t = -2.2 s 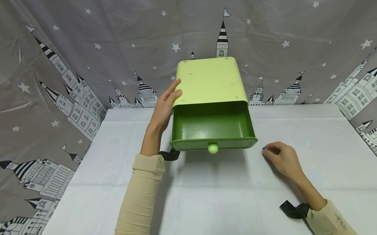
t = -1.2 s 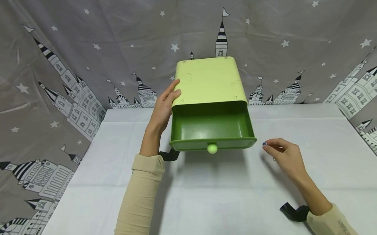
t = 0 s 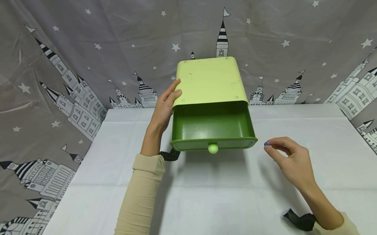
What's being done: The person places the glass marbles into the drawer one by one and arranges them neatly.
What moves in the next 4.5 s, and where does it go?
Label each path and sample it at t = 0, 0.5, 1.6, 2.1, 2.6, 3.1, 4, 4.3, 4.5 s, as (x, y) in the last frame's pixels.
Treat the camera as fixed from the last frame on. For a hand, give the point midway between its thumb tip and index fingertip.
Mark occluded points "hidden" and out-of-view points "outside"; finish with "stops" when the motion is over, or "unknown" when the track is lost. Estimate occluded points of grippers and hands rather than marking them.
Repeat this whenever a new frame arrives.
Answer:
blue glass marble: (267, 144) (269, 144) (251, 124) (240, 122) hidden hidden hidden hidden hidden
right hand: (259, 145) (261, 145) (243, 127) (233, 125) (239, 126) (247, 127) (269, 139) (272, 142) (273, 143)

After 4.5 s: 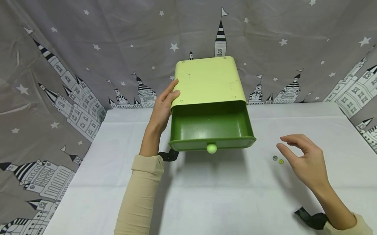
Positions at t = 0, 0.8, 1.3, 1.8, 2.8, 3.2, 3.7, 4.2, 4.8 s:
gray glass marble: (275, 158) (275, 158) (275, 158) (275, 157) (275, 158) (275, 158) (275, 158) (277, 153) (281, 148)
right hand: (272, 143) (269, 148) (269, 152) (268, 157) (268, 160) (267, 159) (267, 158) (269, 153) (271, 148)

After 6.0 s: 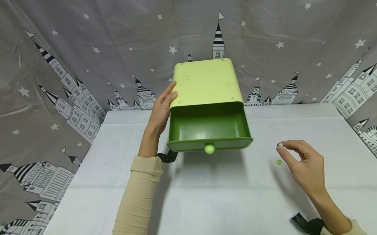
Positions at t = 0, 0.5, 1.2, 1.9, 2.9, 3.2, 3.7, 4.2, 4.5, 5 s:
gray glass marble: (280, 144) (277, 141) (261, 125) (237, 121) hidden hidden hidden hidden hidden hidden
right hand: (272, 147) (270, 144) (254, 128) (231, 123) (239, 125) (246, 125) (257, 129) (263, 133) (268, 136) (275, 141)

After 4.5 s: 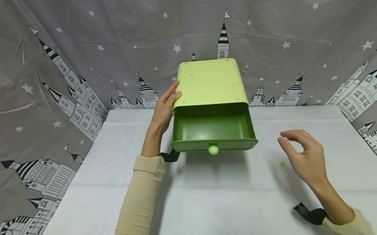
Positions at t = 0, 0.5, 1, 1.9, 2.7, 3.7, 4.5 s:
right hand: (273, 137) (280, 142) (284, 149) (276, 158) (274, 163) stops

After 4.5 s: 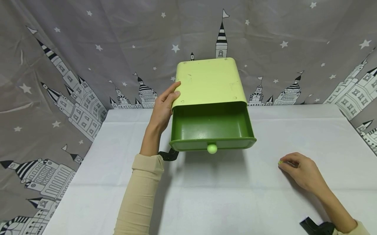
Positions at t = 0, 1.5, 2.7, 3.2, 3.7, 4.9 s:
yellow-green glass marble: (280, 162) (287, 151) (274, 135) (263, 125) (250, 121) hidden
right hand: (272, 162) (278, 151) (266, 137) (256, 128) (243, 123) (235, 126)

